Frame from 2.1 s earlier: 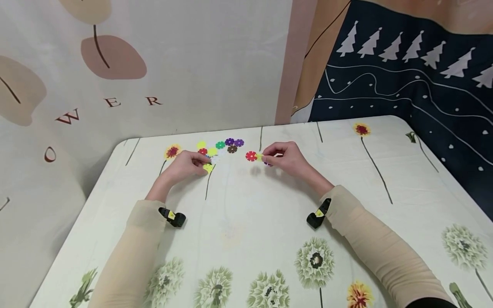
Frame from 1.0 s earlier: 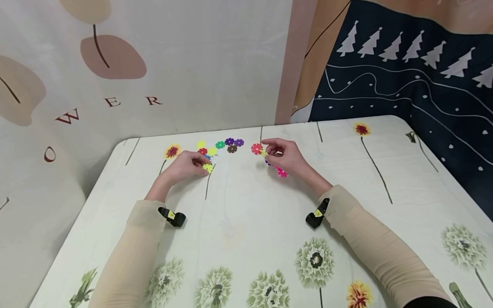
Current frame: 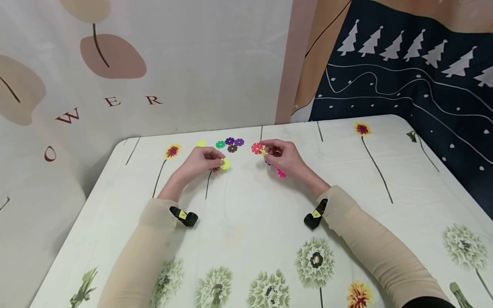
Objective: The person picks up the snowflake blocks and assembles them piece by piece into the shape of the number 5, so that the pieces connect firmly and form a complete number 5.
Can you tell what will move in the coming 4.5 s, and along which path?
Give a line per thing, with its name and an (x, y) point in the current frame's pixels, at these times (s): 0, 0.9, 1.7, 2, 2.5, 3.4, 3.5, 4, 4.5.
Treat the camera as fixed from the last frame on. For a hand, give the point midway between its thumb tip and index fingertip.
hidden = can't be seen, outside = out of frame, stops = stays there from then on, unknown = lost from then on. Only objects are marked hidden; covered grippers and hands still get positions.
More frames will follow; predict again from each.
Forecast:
yellow snowflake block: (225, 163) (243, 157) (247, 154) (248, 152) (249, 150) stops
left hand: (217, 161) (234, 156) (237, 153) stops

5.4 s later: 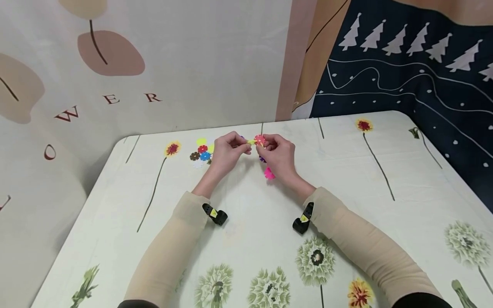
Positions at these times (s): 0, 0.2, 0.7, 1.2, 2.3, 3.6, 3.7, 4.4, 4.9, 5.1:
white snowflake block: hidden hidden hidden hidden hidden (214, 157) (214, 158) (232, 154) (241, 152) (242, 152)
left hand: (242, 145) (242, 144) (239, 145) (242, 147) (215, 145) (208, 158) (208, 158) (227, 151) (232, 149) (233, 150)

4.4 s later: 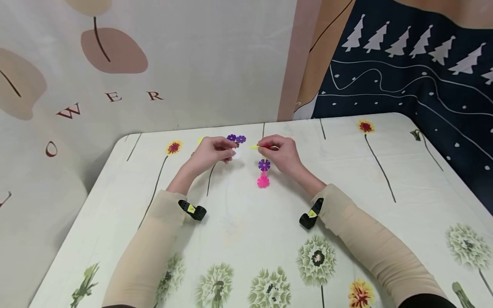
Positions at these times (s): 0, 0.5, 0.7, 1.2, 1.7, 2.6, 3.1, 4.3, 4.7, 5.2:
white snowflake block: (234, 153) (243, 152) (244, 151) (246, 151) (248, 152) stops
left hand: (229, 151) (234, 149) (234, 149) (238, 148) stops

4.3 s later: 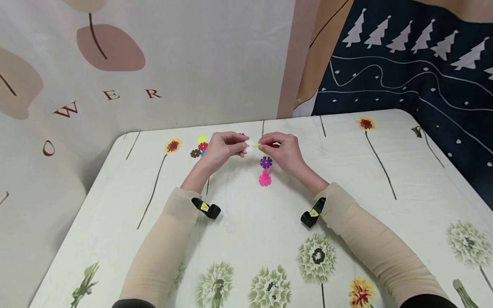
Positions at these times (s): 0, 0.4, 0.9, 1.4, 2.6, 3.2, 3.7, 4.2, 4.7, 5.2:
white snowflake block: hidden hidden hidden hidden (199, 161) (200, 161) (205, 163) (228, 156) (240, 150) (241, 151)
left hand: (241, 142) (239, 141) (238, 144) (216, 138) (191, 161) (192, 162) (196, 163) (219, 155) (230, 150) (231, 151)
right hand: (252, 144) (249, 144) (242, 146) (243, 147) (247, 146) (246, 147) (246, 148) stops

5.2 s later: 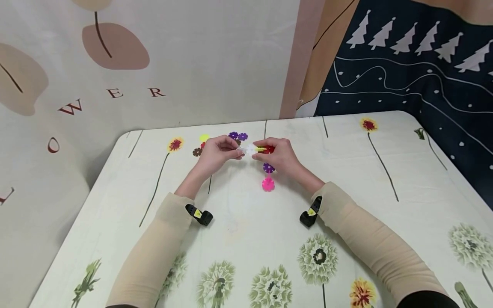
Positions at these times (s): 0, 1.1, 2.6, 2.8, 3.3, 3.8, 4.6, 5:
left hand: (234, 151) (235, 152) (235, 153) (236, 153) (237, 153) (238, 153) (194, 146) (190, 150)

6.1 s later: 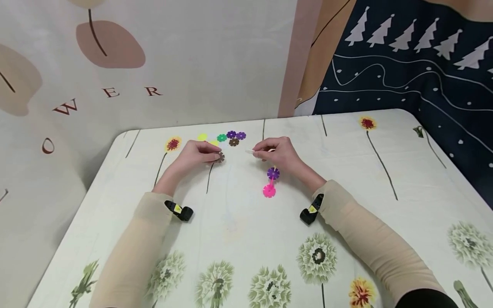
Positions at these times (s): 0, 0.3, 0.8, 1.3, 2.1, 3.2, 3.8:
brown snowflake block: (220, 157) (232, 154) (239, 153) (241, 154) (242, 153) (242, 150) (243, 149)
left hand: (213, 154) (225, 150) (231, 149) (233, 151) (233, 149) stops

